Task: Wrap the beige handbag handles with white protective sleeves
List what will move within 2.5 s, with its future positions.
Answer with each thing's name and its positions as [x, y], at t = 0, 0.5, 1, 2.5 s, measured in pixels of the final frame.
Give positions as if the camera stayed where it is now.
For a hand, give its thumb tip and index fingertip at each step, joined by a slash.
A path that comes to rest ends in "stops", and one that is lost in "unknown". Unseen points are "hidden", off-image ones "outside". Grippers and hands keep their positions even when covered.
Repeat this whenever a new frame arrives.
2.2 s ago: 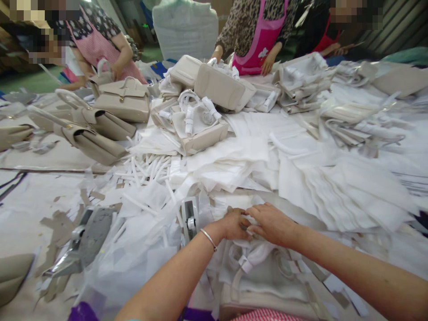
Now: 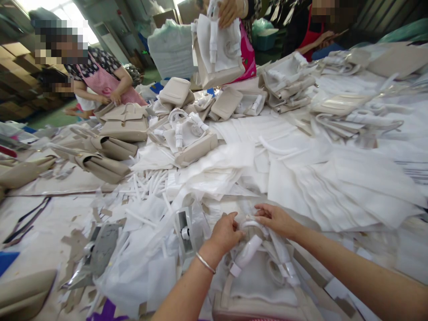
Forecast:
white protective handle sleeve: [250, 224] [249, 224] [248, 222] [260, 225]
left hand: [244, 234]/[239, 215] [242, 232]/[239, 229] [245, 229]/[244, 218] [257, 224]/[258, 225]
right hand: [257, 219]/[254, 210] [257, 226]/[251, 218] unknown

